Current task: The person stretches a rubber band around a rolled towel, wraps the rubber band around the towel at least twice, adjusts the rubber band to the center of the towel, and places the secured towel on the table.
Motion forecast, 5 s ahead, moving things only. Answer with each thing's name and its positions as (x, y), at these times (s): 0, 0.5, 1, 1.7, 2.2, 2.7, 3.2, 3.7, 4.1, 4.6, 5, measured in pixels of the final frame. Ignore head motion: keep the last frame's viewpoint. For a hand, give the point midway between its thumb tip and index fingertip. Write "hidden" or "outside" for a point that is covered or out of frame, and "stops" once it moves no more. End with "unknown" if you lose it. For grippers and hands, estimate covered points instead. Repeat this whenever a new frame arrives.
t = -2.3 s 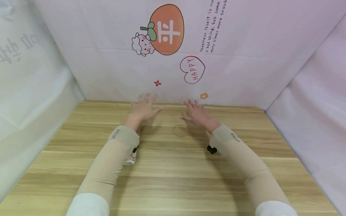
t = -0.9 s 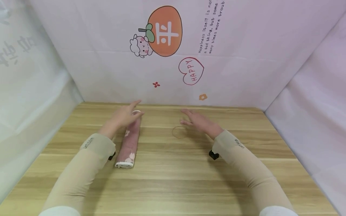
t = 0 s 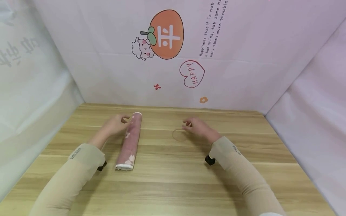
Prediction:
rolled pink towel: (131, 140) (131, 140) (131, 140) (131, 139) (131, 139) (131, 139) (130, 137) (130, 134) (132, 131) (135, 128) (140, 128)
thin tan rubber band: (180, 135) (180, 135) (180, 135) (179, 134) (180, 134) (180, 134) (180, 134) (180, 133) (180, 131) (181, 128) (180, 126)
left hand: (134, 120) (133, 126) (136, 130) (136, 131) (136, 131) (137, 130) (136, 129) (136, 129) (138, 126) (143, 125) (148, 125)
right hand: (186, 125) (187, 128) (186, 129) (187, 130) (187, 130) (188, 128) (188, 128) (188, 125) (187, 123) (185, 120) (183, 118)

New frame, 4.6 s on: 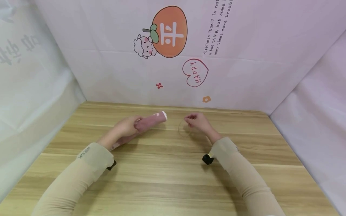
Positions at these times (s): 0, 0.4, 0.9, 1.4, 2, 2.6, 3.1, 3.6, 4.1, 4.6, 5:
rolled pink towel: (137, 129) (142, 129) (148, 131) (150, 131) (151, 131) (151, 131) (152, 131) (151, 131) (152, 129) stops
thin tan rubber band: (184, 128) (182, 126) (181, 125) (179, 125) (176, 124) (174, 124) (171, 125) (168, 125) (167, 124) (168, 120) (169, 119)
left hand: (144, 125) (150, 125) (156, 129) (158, 130) (158, 129) (159, 128) (161, 129) (160, 127) (161, 127) (158, 124) (158, 124)
right hand: (188, 119) (186, 118) (184, 117) (181, 116) (180, 117) (178, 118) (174, 119) (172, 120) (171, 121) (174, 123) (175, 124)

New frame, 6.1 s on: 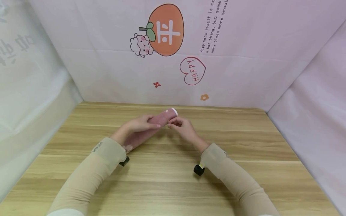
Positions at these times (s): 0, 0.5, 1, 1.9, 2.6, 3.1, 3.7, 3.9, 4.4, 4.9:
rolled pink towel: (150, 129) (149, 128) (148, 127) (146, 120) (143, 118) (150, 119) (152, 120) (154, 118) (156, 120) (158, 121)
thin tan rubber band: (166, 119) (166, 118) (167, 117) (168, 111) (170, 112) (173, 111) (174, 109) (174, 109) (177, 107) (177, 108)
left hand: (162, 122) (161, 122) (161, 118) (155, 107) (152, 105) (158, 104) (159, 104) (161, 103) (164, 106) (169, 110)
right hand: (172, 125) (172, 124) (174, 124) (181, 120) (190, 124) (195, 115) (204, 110) (201, 110) (197, 104) (193, 105)

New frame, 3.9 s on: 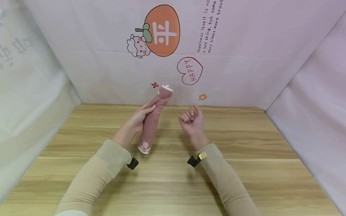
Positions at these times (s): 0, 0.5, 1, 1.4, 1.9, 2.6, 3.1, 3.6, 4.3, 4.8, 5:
thin tan rubber band: (171, 109) (175, 107) (175, 108) (174, 109) (172, 113) (170, 121) (170, 122) (170, 123) (167, 120) (166, 117) (166, 117)
left hand: (159, 104) (162, 106) (167, 110) (167, 111) (167, 112) (166, 120) (166, 120) (166, 121) (164, 119) (164, 117) (163, 115)
right hand: (199, 109) (195, 103) (191, 105) (192, 101) (183, 105) (176, 115) (173, 119) (173, 120) (172, 119) (179, 110) (180, 111)

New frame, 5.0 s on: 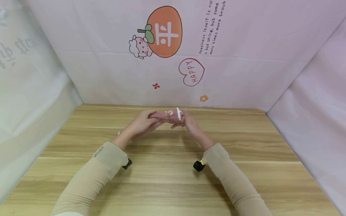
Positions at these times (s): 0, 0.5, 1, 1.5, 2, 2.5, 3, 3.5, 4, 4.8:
thin tan rubber band: (167, 118) (168, 115) (168, 115) (167, 117) (165, 117) (166, 115) (168, 115) (168, 115) (169, 114) (173, 111)
left hand: (165, 116) (162, 113) (161, 112) (164, 114) (165, 113) (162, 109) (158, 107) (157, 106) (155, 104) (164, 105)
right hand: (182, 112) (177, 117) (175, 124) (172, 122) (171, 122) (174, 122) (179, 125) (182, 126) (184, 126) (196, 117)

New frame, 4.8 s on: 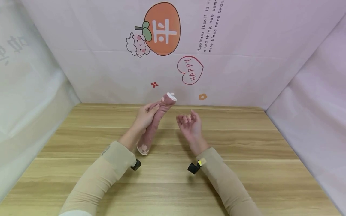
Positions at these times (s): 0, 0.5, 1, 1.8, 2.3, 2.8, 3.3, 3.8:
left hand: (163, 104) (164, 103) (163, 103) (167, 102) (170, 106) (171, 107) (169, 106) (171, 111)
right hand: (195, 116) (199, 112) (190, 106) (190, 111) (189, 104) (193, 100) (188, 100) (183, 105)

